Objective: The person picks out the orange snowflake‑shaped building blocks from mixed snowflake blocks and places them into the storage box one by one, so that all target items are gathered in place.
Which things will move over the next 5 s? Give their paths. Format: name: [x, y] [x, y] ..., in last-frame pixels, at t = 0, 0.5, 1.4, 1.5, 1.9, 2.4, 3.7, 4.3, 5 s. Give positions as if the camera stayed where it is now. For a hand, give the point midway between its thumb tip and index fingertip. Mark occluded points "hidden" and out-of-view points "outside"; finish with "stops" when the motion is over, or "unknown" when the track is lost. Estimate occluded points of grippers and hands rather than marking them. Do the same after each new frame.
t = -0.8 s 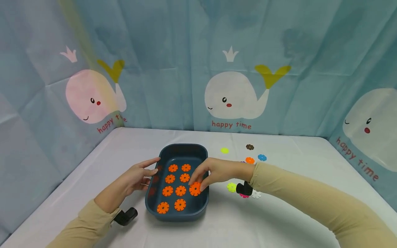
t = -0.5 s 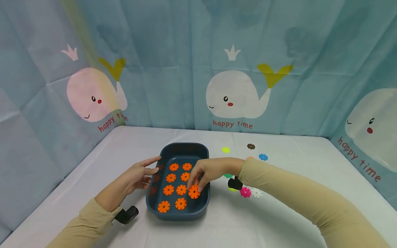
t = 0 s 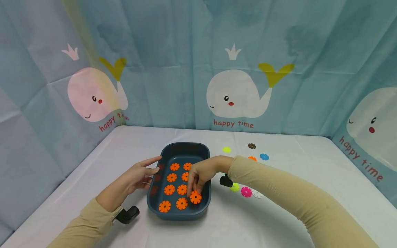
orange snowflake block: [195, 198] [199, 201] [196, 206] stops
right hand: [189, 198] [192, 201] [182, 184] [182, 183] [196, 181] [222, 170] [251, 156] [250, 161] [250, 162]

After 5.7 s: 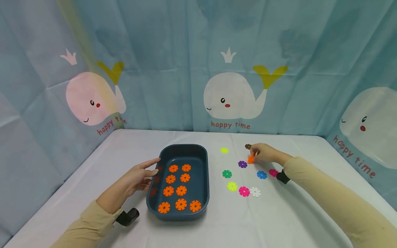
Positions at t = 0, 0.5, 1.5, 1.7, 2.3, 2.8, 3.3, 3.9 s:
orange snowflake block: [251, 159] [253, 155] [240, 156] [234, 158] [218, 164] [205, 169] [195, 175] [195, 186]
right hand: [251, 159] [248, 154] [237, 156] [232, 158] [215, 165] [202, 170] [190, 175] [189, 187]

